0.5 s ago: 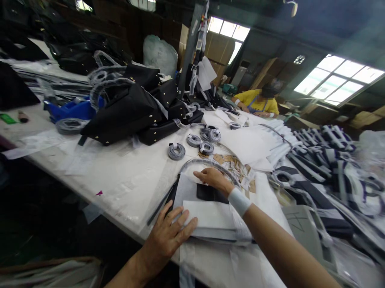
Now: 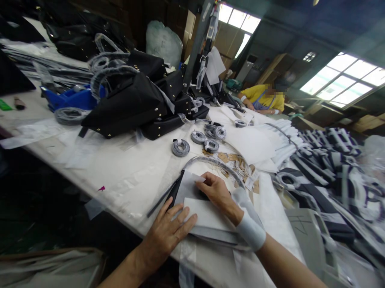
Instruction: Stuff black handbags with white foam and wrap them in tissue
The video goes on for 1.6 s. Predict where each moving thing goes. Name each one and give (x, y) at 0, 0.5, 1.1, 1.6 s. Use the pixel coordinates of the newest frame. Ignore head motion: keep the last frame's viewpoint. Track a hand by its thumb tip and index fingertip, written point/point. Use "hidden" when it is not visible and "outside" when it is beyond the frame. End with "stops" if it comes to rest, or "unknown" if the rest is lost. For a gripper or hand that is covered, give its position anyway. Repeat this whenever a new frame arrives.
white tissue paper strip: (197, 181) (207, 177) (195, 218) (194, 224)
right hand: (197, 181)/(199, 184) (207, 180)/(206, 184) (202, 231)/(193, 232) (224, 248)/(218, 246)

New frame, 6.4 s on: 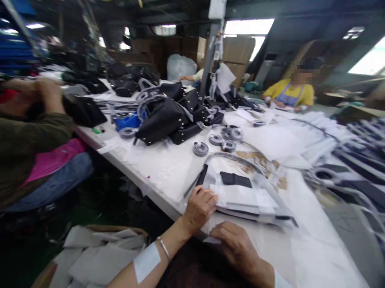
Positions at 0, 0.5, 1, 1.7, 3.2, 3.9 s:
white tissue paper strip: (214, 196) (220, 202) (218, 191) (220, 188) (225, 189) (220, 191)
piece of clear tape: hidden hidden hidden hidden outside (234, 206)
left hand: (219, 204)/(220, 198) (215, 202)/(221, 197) (223, 202)/(220, 197) (227, 207)/(228, 198) (225, 208)/(230, 197) (221, 207)/(228, 199)
right hand: (221, 240)/(211, 243) (227, 215)/(222, 216) (219, 191)/(223, 195) (220, 189)/(223, 191) outside (240, 214)/(243, 215)

